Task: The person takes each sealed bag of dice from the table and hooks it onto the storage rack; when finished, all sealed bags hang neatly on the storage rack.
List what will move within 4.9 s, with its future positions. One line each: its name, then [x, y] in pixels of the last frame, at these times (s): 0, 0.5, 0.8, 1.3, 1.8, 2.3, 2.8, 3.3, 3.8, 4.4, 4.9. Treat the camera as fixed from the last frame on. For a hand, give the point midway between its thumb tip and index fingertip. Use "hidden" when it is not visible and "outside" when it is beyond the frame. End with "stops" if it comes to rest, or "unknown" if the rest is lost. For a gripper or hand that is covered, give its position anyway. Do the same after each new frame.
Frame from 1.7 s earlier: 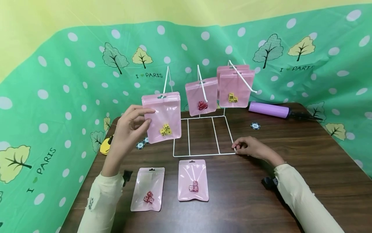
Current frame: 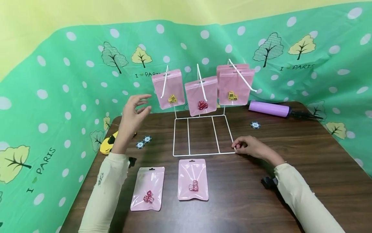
pink bag of red dice: [148, 188] [148, 188] [148, 188] [148, 188] [149, 189] [147, 186] [131, 172] [124, 150] [138, 146] [162, 128] [164, 117]
left hand: [156, 102] [162, 148] [149, 166] [148, 182] [152, 189] [142, 187] [125, 170] [120, 153] [132, 151] [153, 135] [156, 123]

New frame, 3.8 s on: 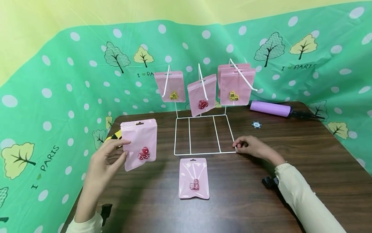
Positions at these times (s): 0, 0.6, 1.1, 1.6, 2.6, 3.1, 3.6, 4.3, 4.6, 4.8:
pink bag of red dice: [140, 144] [163, 127] [165, 116] [164, 115] [171, 93] stops
left hand: [134, 149] [154, 133] [158, 121] [157, 118] [165, 97] [158, 113] [180, 142] [186, 170] [190, 179] [192, 180]

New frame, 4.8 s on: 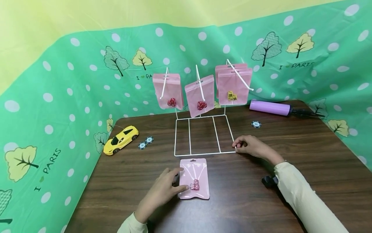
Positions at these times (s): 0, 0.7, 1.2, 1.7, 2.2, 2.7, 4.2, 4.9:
pink bag of red dice: [194, 179] [195, 178] [199, 181] [199, 184] [198, 183] [191, 171] [203, 126] [200, 101]
left hand: [191, 180] [195, 185] [195, 187] [194, 192] [190, 188] [184, 175] [195, 142] [196, 116]

